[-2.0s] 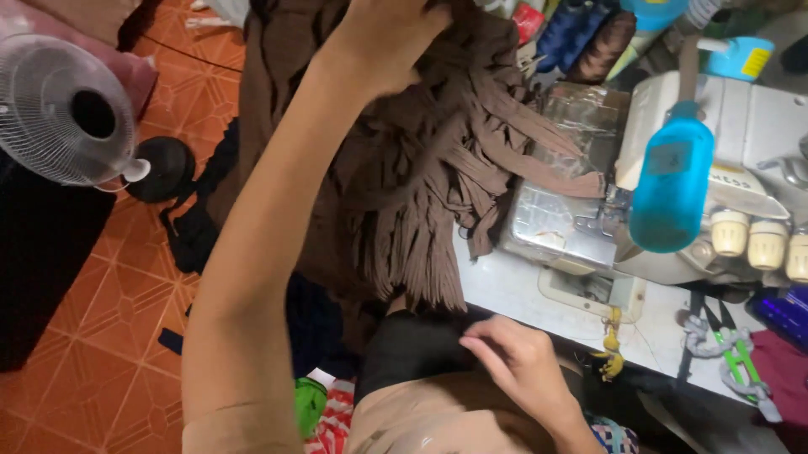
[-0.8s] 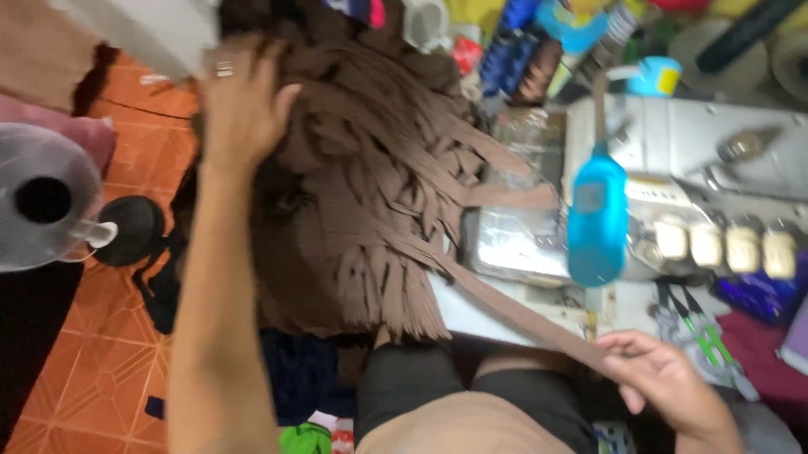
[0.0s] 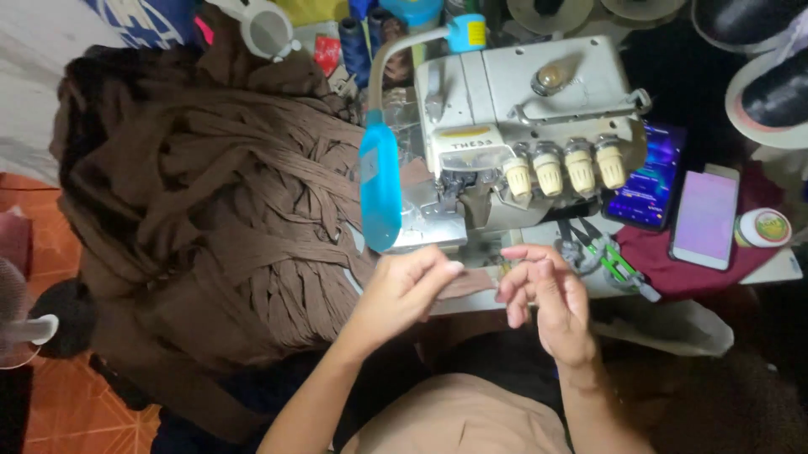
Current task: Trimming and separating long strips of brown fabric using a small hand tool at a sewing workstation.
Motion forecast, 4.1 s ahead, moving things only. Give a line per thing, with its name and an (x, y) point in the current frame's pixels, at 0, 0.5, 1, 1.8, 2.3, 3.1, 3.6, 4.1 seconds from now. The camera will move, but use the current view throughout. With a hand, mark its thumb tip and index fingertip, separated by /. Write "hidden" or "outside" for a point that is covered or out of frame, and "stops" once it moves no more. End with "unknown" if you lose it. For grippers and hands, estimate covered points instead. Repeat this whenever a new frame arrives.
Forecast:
pile of brown fabric pieces: (208, 221) (208, 221) (208, 221) (208, 221) (208, 221) (188, 223) (182, 223) (200, 221)
brown fabric strip: (457, 284) (434, 257) (427, 225) (446, 208) (387, 168) (414, 177) stops
left hand: (463, 268)/(452, 290) (430, 236)/(422, 260) (431, 219)/(423, 217) (419, 235)/(441, 200) (422, 205)/(423, 175) (218, 277)/(191, 260) (14, 167)/(15, 142) (174, 220)/(136, 163)
right hand: (536, 264)/(503, 257) (461, 244)/(447, 255) (454, 223)/(464, 214) (490, 233)/(474, 222) (495, 251)/(481, 242) (274, 326)/(294, 314) (235, 282)/(242, 258) (290, 274)/(283, 266)

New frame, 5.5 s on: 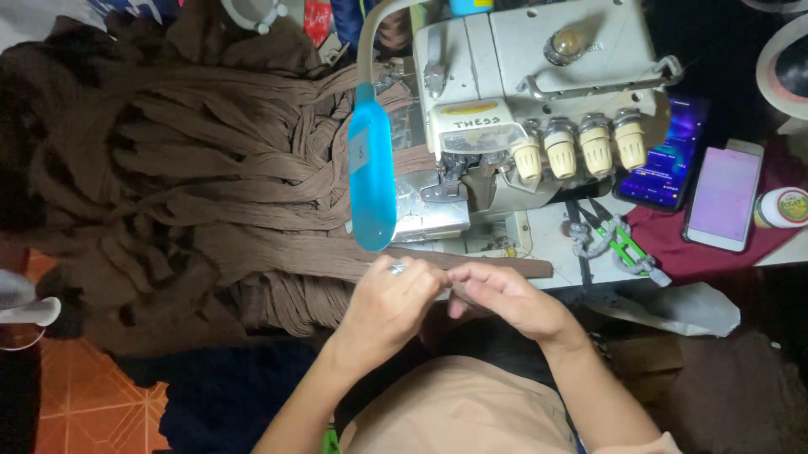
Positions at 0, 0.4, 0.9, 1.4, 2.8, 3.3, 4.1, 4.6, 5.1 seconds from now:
pile of brown fabric pieces: (177, 183) (177, 183) (177, 183) (177, 183) (177, 183) (177, 183) (164, 219) (153, 209) (163, 208)
brown fabric strip: (360, 267) (414, 262) (367, 266) (416, 278) (355, 210) (354, 205) (337, 167) stops
brown fabric strip: (505, 266) (505, 266) (505, 266) (505, 266) (505, 266) (505, 266) (413, 263) (449, 263) (447, 279)
left hand: (440, 281)/(439, 284) (372, 264)/(369, 254) (449, 275)/(454, 288) (451, 274)/(447, 280) (424, 239)/(447, 206) (418, 223)/(440, 188) (227, 157)/(249, 145) (229, 251)/(260, 252) (262, 171)/(249, 88)
right hand: (476, 281)/(449, 274) (489, 268)/(477, 268) (469, 283)/(458, 262) (478, 296)/(496, 262) (486, 210)/(472, 199) (495, 216)/(464, 202) (471, 277)/(469, 272) (546, 257)/(554, 253) (528, 277)/(538, 259)

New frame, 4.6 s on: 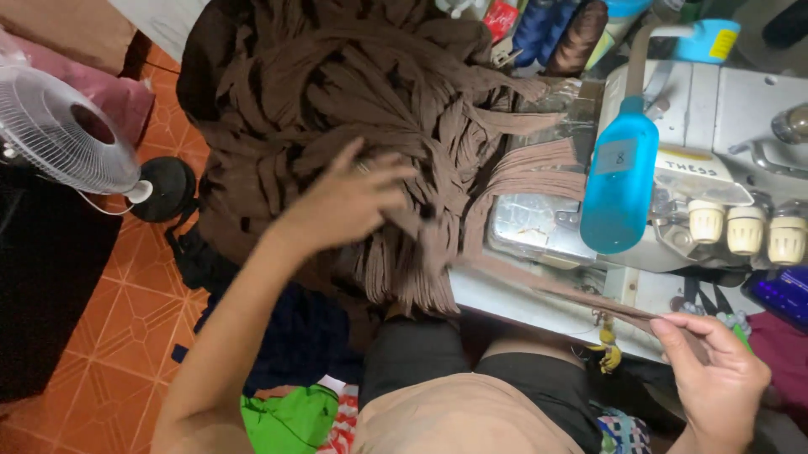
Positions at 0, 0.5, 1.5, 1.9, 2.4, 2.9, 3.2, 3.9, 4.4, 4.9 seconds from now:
pile of brown fabric pieces: (341, 139) (344, 142) (355, 126) (355, 126) (355, 126) (355, 126) (355, 126) (343, 153) (344, 147) (344, 142)
brown fabric strip: (549, 288) (552, 301) (578, 301) (582, 278) (578, 240) (514, 206) (527, 180) (533, 157) stops
left hand: (374, 199)/(399, 209) (424, 139)/(450, 62) (579, 283)/(560, 309) (584, 274)/(565, 275) (576, 250)/(588, 243) (567, 232)/(610, 212) (565, 218)/(586, 203) (377, 58)/(393, 59) (397, 74)/(389, 39) (232, 159)/(249, 117)
right hand: (658, 319)/(670, 319) (639, 331)/(657, 318) (652, 309)/(599, 310) (612, 269)/(604, 295) (606, 238)/(622, 252) (628, 257)/(600, 232) (623, 263)/(600, 256) (449, 286)/(440, 276) (386, 243)/(402, 227) (420, 227)/(410, 223)

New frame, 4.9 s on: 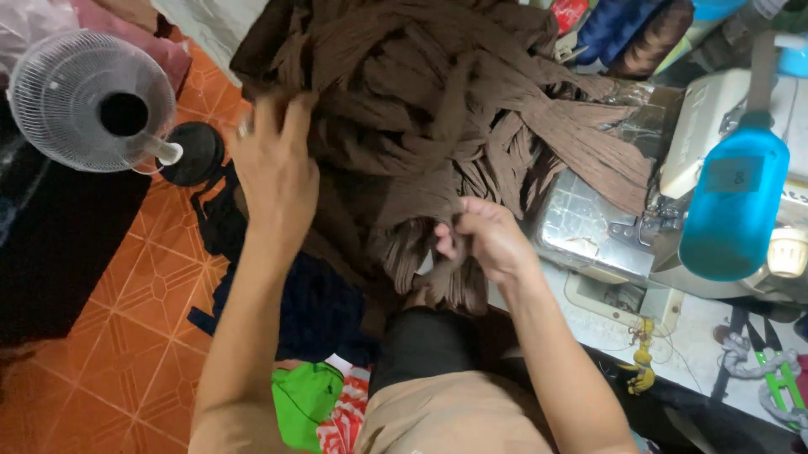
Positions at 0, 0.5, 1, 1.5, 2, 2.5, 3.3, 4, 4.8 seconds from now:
pile of brown fabric pieces: (398, 132) (398, 127) (427, 130) (435, 125) (435, 125) (435, 125) (435, 125) (435, 125) (417, 153)
brown fabric strip: (448, 246) (529, 292) (594, 311) (578, 306) (626, 328) (654, 327) (670, 256) (698, 247) (593, 185)
left hand: (284, 138)/(307, 97) (342, 22)/outside (417, 163)/(446, 116) (674, 388)/(647, 371) (601, 314)/(591, 322) (629, 317)/(607, 338) (651, 259)/(619, 256) (615, 261)/(666, 242) (501, 45)/(507, 52)
right hand: (459, 226)/(449, 221) (559, 354)/(557, 334) (707, 405)/(701, 380) (676, 366)/(661, 355) (635, 332)/(607, 327) (651, 317)/(622, 325) (649, 257)/(672, 270) (694, 288)/(671, 262) (560, 340)/(546, 330)

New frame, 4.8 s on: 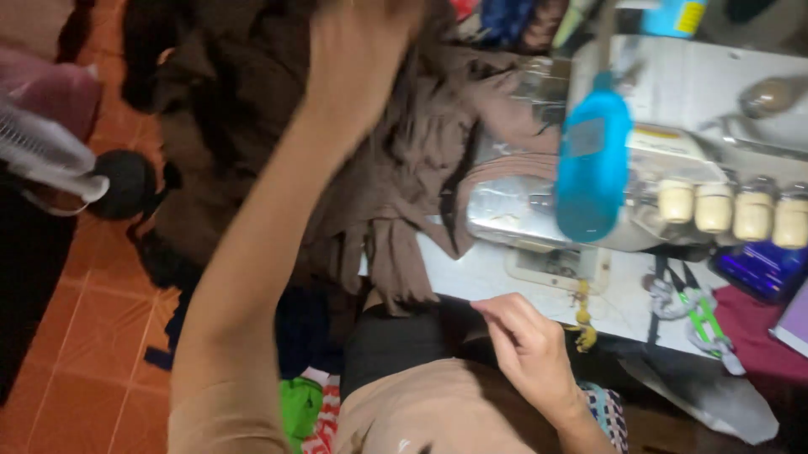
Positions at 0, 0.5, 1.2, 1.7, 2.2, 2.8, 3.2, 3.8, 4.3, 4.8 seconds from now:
pile of brown fabric pieces: (316, 145) (304, 139) (297, 129) (305, 136) (321, 111) stops
brown fabric strip: hidden hidden (374, 234) (456, 260) (515, 264) (516, 274) (519, 273) (533, 280) (547, 286) (544, 250)
left hand: (388, 26)/(394, 31) (342, 193)/(343, 164) (263, 12)/(270, 20) (271, 24)/(282, 11) (617, 367)/(641, 323) (590, 340)/(584, 305) (563, 297)/(568, 299) (539, 290)/(535, 295) (552, 284)/(545, 292) (540, 248)/(534, 247)
right hand: (490, 310)/(476, 303) (405, 288)/(401, 280) (355, 189)/(385, 184) (483, 297)/(474, 290) (689, 361)/(670, 349) (576, 316)/(585, 321) (601, 306)/(604, 301) (687, 288)/(678, 287) (580, 279)/(555, 272) (576, 239)/(571, 230)

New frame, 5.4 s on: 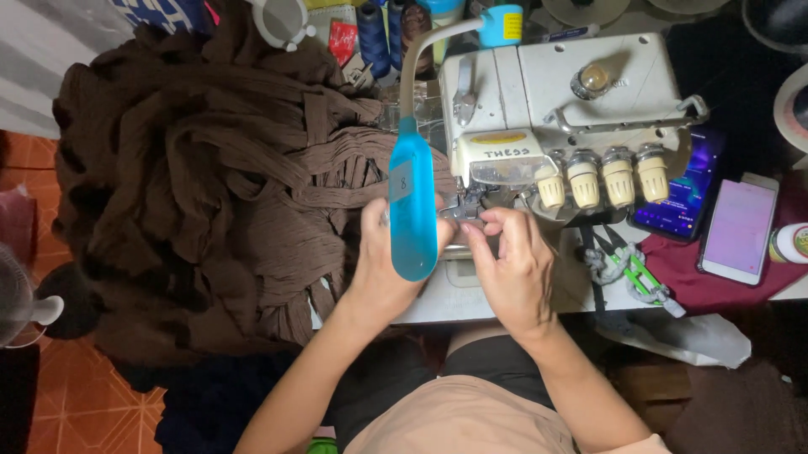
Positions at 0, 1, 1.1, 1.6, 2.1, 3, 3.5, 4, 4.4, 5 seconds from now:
pile of brown fabric pieces: (215, 202) (215, 202) (215, 202) (193, 216) (188, 241) (210, 229) (207, 211) stops
brown fabric strip: (452, 231) (446, 193) (446, 185) (366, 204) stops
brown fabric strip: hidden hidden hidden hidden hidden (411, 300) (504, 319) (447, 306) (471, 282) (448, 230)
left hand: (457, 233)/(449, 225) (436, 228)/(456, 192) (434, 224)/(446, 199) (318, 250)/(314, 222) (129, 151)/(127, 152) (208, 179)/(172, 130) (419, 293)/(433, 281) (555, 319)/(532, 331) (465, 284)/(450, 285) (425, 231)/(423, 219)
right hand: (470, 226)/(485, 217) (513, 242)/(493, 232) (515, 244)/(495, 235) (421, 343)/(414, 336) (293, 292)/(305, 251) (446, 319)/(435, 296) (616, 342)/(606, 334) (576, 324)/(570, 311) (502, 276)/(494, 275) (467, 229)/(473, 210)

